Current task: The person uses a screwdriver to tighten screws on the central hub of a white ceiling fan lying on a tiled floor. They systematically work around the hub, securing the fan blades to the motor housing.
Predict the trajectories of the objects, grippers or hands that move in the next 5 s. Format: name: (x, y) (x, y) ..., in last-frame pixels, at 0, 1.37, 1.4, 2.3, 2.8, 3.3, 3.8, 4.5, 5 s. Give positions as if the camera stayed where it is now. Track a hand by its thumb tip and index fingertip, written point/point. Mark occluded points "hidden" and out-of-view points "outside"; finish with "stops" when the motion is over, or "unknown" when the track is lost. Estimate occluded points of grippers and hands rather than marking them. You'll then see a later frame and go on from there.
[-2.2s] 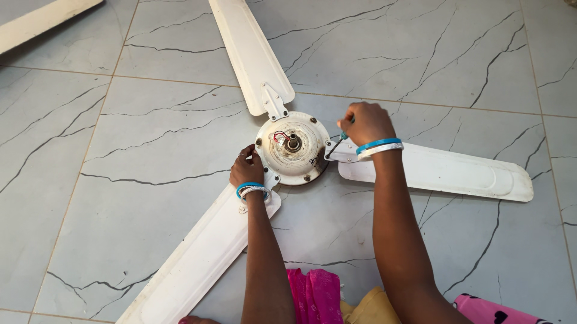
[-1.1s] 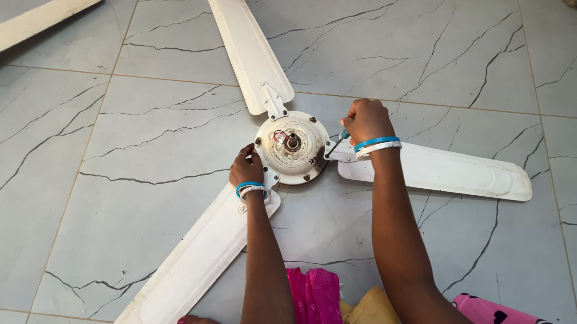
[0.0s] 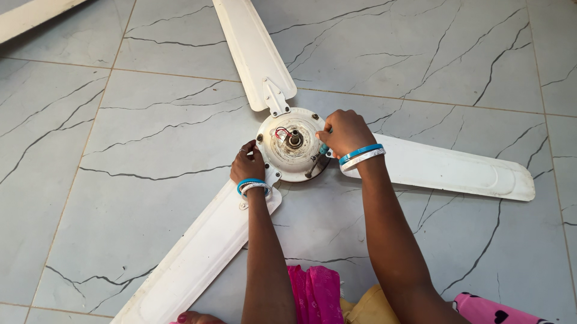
teal-handled screwdriver: (323, 150) (286, 158) (286, 158) (282, 167) stops
right hand: (316, 135)/(327, 141) (279, 145)/(289, 146) (279, 145)/(289, 146) (276, 149)/(284, 141) (276, 145)/(285, 137) (271, 148)/(281, 141) (274, 146)/(280, 138) stops

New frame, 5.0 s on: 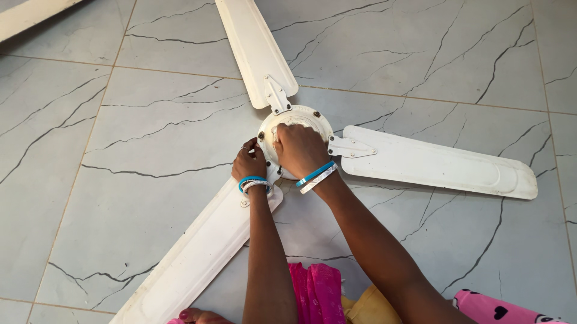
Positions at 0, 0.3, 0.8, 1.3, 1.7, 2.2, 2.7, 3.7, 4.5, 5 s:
teal-handled screwdriver: (280, 169) (280, 169) (274, 152) (273, 154) stops
right hand: (276, 143)/(282, 140) (275, 144)/(282, 139) (273, 139)/(278, 136) (270, 143)/(277, 140) (265, 140)/(273, 133) (261, 138)/(274, 130) (260, 142)/(269, 134) (269, 142)/(270, 132) stops

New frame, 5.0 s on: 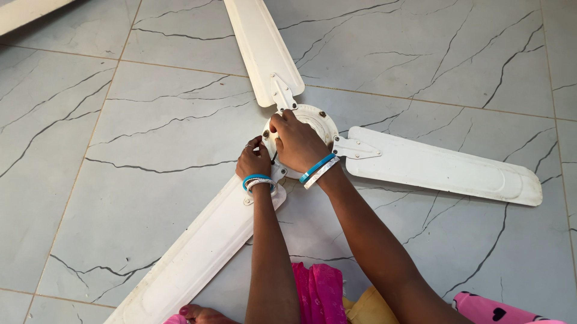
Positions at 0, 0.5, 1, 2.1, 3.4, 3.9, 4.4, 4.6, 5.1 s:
teal-handled screwdriver: (276, 155) (285, 127) (303, 102) (296, 100) (286, 90) (285, 93) stops
right hand: (278, 140)/(277, 132) (282, 118)/(289, 116) (305, 99)/(307, 92) (294, 90)/(299, 87) (287, 83)/(285, 75) (284, 87)/(285, 77) (286, 89)/(287, 78) (283, 86)/(290, 77) (284, 86)/(293, 78)

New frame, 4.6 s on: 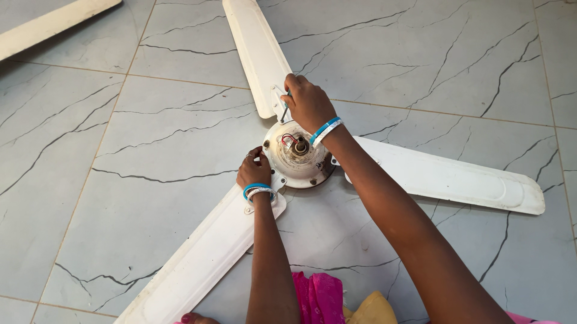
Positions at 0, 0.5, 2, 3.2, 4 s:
teal-handled screwdriver: (287, 106) (288, 106) (301, 101) (297, 104) (302, 101)
right hand: (283, 97)/(289, 88) (284, 97)/(293, 90) (304, 102)/(295, 95) (293, 94)/(295, 89) (299, 91)/(304, 86)

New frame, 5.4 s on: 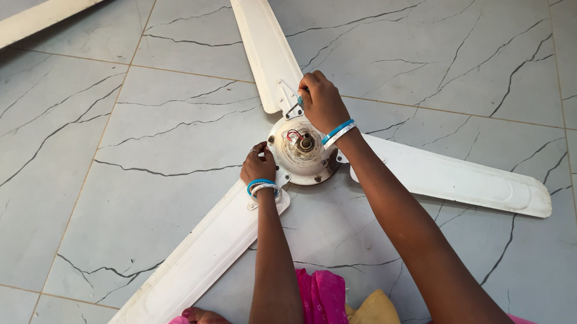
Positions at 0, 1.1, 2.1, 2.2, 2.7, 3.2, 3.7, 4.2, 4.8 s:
teal-handled screwdriver: (300, 102) (305, 102) (345, 103) (345, 102) (335, 102) (332, 104) (327, 105) (332, 108) (334, 103)
left hand: (265, 148)/(265, 145) (265, 148)/(265, 144) (266, 148)/(266, 144) (266, 148)/(266, 144) (273, 140)/(269, 141) (325, 141)/(286, 123) (323, 140)/(279, 129) (322, 141)/(284, 131) (323, 140)/(284, 130)
right hand: (301, 90)/(303, 89) (306, 94)/(309, 88) (348, 96)/(349, 88) (346, 95)/(349, 86) (341, 89)/(335, 86) (340, 102)/(337, 100) (340, 101)/(327, 96) (340, 103)/(332, 104) (345, 102)/(332, 101)

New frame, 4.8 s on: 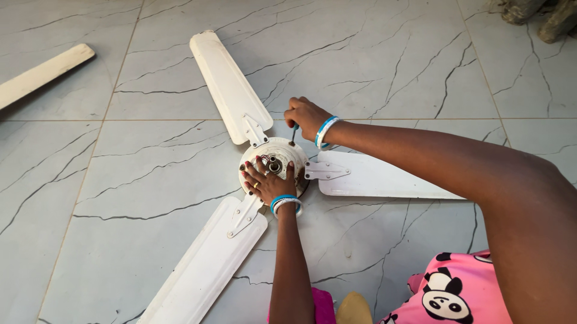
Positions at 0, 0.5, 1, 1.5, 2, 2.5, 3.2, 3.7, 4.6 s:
teal-handled screwdriver: (296, 128) (296, 132) (297, 131) (308, 158) (296, 175) (294, 176) (290, 187) (291, 189) (249, 149)
left hand: (292, 163)/(255, 158) (295, 165)/(256, 157) (299, 176)/(257, 155) (287, 180)/(257, 154) (289, 179)/(260, 154) (290, 178)/(259, 154) (288, 178)/(275, 158) (286, 174)/(270, 156) (279, 176)/(237, 170)
right hand: (305, 126)/(293, 126) (300, 128)/(293, 121) (305, 129)/(298, 125) (305, 154)/(304, 152) (294, 168)/(295, 168) (292, 171)/(292, 171) (292, 186)/(288, 179) (286, 189)/(285, 176) (248, 143)/(248, 138)

